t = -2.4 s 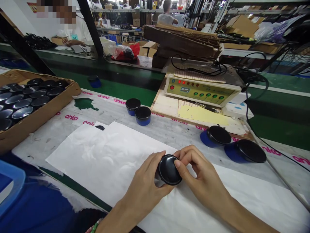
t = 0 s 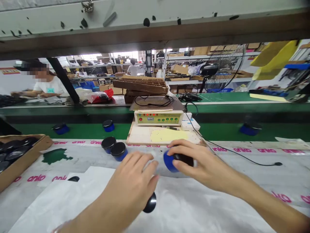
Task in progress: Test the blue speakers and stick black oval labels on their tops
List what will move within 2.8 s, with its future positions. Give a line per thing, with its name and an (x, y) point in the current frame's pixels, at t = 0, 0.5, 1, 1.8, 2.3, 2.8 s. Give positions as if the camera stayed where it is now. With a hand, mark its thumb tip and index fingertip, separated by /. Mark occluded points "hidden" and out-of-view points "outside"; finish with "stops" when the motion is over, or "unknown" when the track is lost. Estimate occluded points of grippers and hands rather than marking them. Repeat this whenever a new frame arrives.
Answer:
blue speaker with black top: (177, 161) (142, 155) (142, 155) (159, 216) (159, 214) (158, 213)
black oval label: (150, 203) (150, 203) (144, 204) (169, 204) (161, 210) (161, 211)
left hand: (155, 174)/(159, 165) outside/(132, 186) outside/(138, 186) outside/(154, 186) (167, 232)/(148, 183) (166, 229)/(148, 183)
right hand: (175, 159)/(168, 157) (144, 183)/(134, 183) (146, 210)/(138, 202) (171, 184)/(179, 200) (162, 192)/(169, 205) (163, 197)/(170, 207)

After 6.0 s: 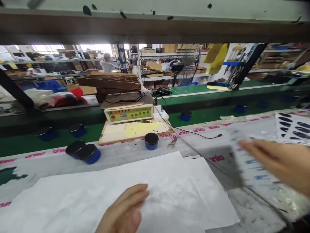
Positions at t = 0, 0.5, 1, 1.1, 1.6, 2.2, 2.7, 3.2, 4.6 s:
blue speaker with black top: (151, 141) (151, 141) (151, 141) (151, 141) (151, 141) (149, 208) (145, 205) (142, 205) (136, 211)
black oval label: hidden (168, 202) (152, 203) (151, 205) (158, 199) (170, 192) (143, 201) (140, 200) (141, 209)
white sheet of black oval labels: (257, 165) (135, 196) (120, 205) (115, 196) stops
right hand: (259, 134)/(261, 152) (165, 208)/(150, 182) (154, 207)/(146, 189) (152, 210)/(144, 192) (165, 202)/(168, 204) (178, 181)/(181, 188) (150, 190)/(155, 199) (147, 189)/(151, 200) (142, 226)/(133, 188)

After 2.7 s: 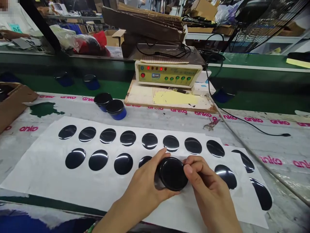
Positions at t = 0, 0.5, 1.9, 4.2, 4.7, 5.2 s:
blue speaker with black top: (171, 175) (170, 175) (183, 195) (107, 51) stops
blue speaker with black top: (224, 95) (224, 95) (224, 95) (224, 95) (247, 147) (173, 134)
black oval label: (173, 173) (172, 173) (183, 189) hidden hidden hidden
black test cable with plug: (240, 120) (240, 120) (240, 120) (240, 120) outside (279, 112)
left hand: (177, 191)/(166, 149) (178, 189)/(166, 148) (186, 198)/(175, 143) (213, 165)/(224, 148) outside (267, 101)/(235, 116)
right hand: (186, 168)/(188, 177) (183, 167)/(187, 178) (178, 200)/(174, 163) outside outside outside

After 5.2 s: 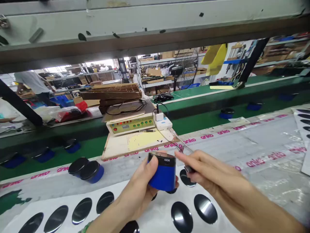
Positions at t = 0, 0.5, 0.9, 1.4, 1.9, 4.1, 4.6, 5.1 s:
blue speaker with black top: (162, 172) (156, 166) (155, 167) (160, 168) (144, 156) (146, 160) stops
blue speaker with black top: (92, 172) (92, 172) (92, 172) (92, 172) (92, 172) (92, 172) (92, 172) outside
black oval label: (182, 217) (182, 217) (182, 217) (182, 217) (182, 217) (177, 225) (164, 224) (146, 222)
black test cable with plug: (179, 149) (191, 144) (167, 147) (168, 147) (175, 147) (194, 152) stops
left hand: (156, 153)/(166, 155) (167, 168)/(154, 145) (167, 175)/(162, 148) (169, 185)/(182, 184) (153, 168)/(153, 146) outside/(164, 207) (116, 193)/(114, 171) outside/(120, 210)
right hand: (194, 173)/(176, 156) (190, 177)/(179, 179) (174, 171)/(167, 175) (176, 177)/(170, 184) (176, 171)/(173, 171) (187, 228)/(165, 221) unknown

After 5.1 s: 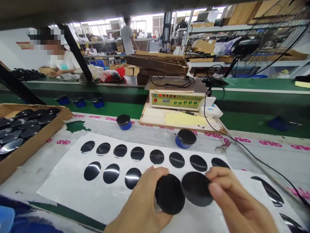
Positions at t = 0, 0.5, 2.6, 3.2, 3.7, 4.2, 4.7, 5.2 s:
blue speaker with black top: (169, 194) (167, 194) (96, 106) stops
blue speaker with black top: (124, 122) (124, 122) (126, 123) (186, 191) (185, 185) (188, 192) (186, 190) (186, 189)
black oval label: (242, 203) (242, 203) (228, 197) (248, 204) (246, 207) (244, 211) (187, 190) (187, 190)
black oval label: (198, 188) (170, 192) hidden hidden hidden hidden hidden hidden
left hand: (166, 200)/(164, 167) (176, 211)/(164, 172) (132, 118)/(127, 110) (188, 203)/(182, 167) (198, 198)/(179, 168) (188, 212)/(183, 175) (189, 208)/(181, 170) (190, 206)/(181, 170)
right hand: (204, 185)/(204, 194) (180, 185)/(180, 197) (236, 206)/(220, 190) (260, 205)/(257, 207) unknown

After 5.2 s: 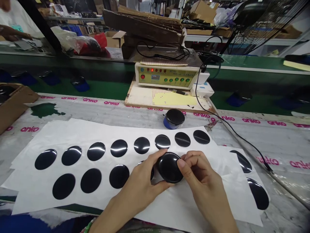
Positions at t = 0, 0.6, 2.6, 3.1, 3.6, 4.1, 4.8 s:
blue speaker with black top: (169, 168) (169, 168) (118, 64) stops
blue speaker with black top: (238, 98) (238, 98) (238, 98) (271, 89) (276, 166) (224, 160) (222, 151)
black test cable with plug: (232, 129) (232, 129) hidden hidden (279, 123) (273, 121) (227, 115)
left hand: (172, 182)/(166, 150) (171, 181)/(165, 151) (201, 94)/(203, 90) (290, 96)/(283, 83) (300, 149)/(283, 136) (228, 118)/(236, 131) (248, 188)/(247, 124)

